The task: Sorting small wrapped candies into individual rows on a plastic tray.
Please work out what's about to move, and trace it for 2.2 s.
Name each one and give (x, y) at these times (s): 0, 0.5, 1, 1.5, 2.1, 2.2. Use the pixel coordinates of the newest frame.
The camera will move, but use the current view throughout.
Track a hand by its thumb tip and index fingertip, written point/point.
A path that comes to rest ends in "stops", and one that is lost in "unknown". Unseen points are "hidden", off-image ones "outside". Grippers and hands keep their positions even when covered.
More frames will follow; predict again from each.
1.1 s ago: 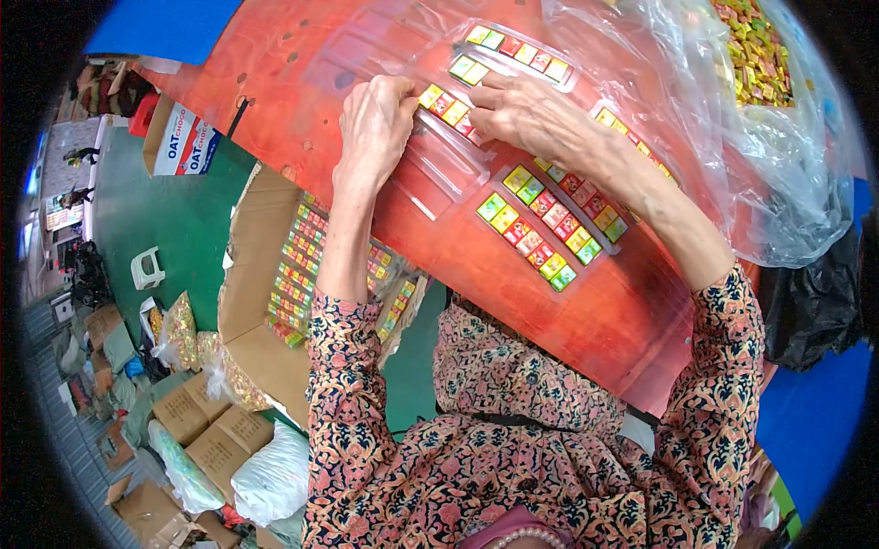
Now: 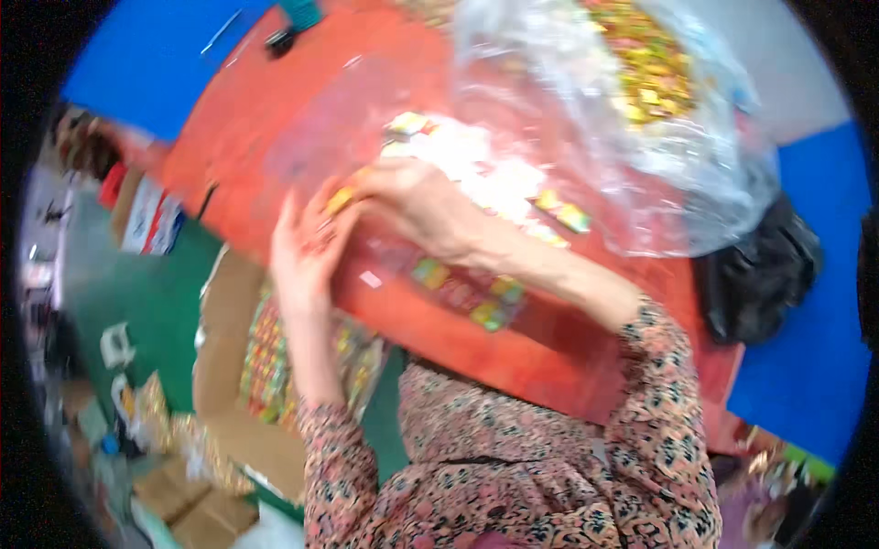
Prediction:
yellow wrapped candy: (339, 200) (295, 266) (305, 281) (309, 288) stops
left hand: (293, 192)/(338, 180) (265, 267)/(292, 246) (282, 283)/(296, 269) (294, 282)/(308, 271) stops
right hand: (380, 199)/(368, 189) (684, 91)/(683, 87) (680, 93)/(678, 85) (681, 93)/(677, 93) (689, 102)/(684, 105) (691, 100)/(685, 103)

